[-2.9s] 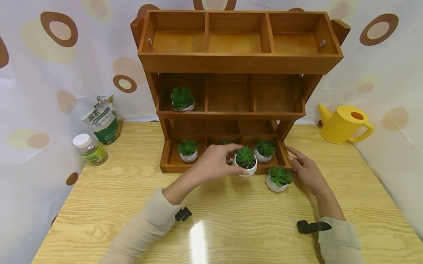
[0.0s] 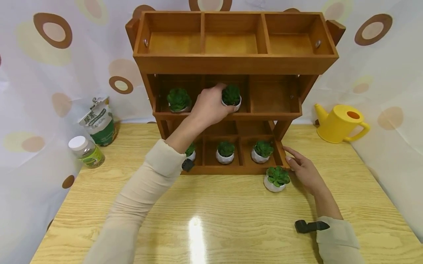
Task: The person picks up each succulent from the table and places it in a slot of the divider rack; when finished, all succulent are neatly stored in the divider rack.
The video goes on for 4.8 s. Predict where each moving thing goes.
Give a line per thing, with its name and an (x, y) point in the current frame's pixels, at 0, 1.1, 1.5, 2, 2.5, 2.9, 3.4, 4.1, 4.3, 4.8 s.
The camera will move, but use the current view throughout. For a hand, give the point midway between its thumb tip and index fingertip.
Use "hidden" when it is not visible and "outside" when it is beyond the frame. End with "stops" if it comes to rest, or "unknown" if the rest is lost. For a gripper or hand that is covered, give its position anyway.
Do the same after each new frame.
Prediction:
left hand: (237, 99) (255, 118) (258, 143) (265, 171) (267, 176) (271, 176) (275, 176) (282, 178) stops

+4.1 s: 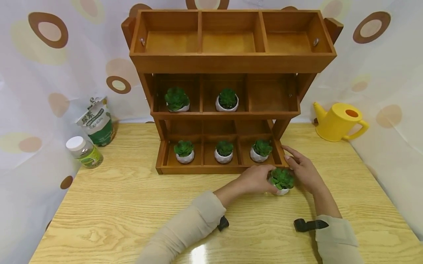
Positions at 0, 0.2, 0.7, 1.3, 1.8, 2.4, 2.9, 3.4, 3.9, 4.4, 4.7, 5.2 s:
broad-leaved succulent in white pot: (281, 181) (281, 181) (282, 181) (277, 179) (275, 166) (273, 141) (277, 120) (277, 105) (280, 93) (281, 96) (280, 96) (278, 99)
left hand: (281, 177) (282, 178) (282, 177) (278, 176) (273, 163) (271, 140) (274, 119) (275, 106) (279, 94) (279, 98) (277, 97) (281, 96)

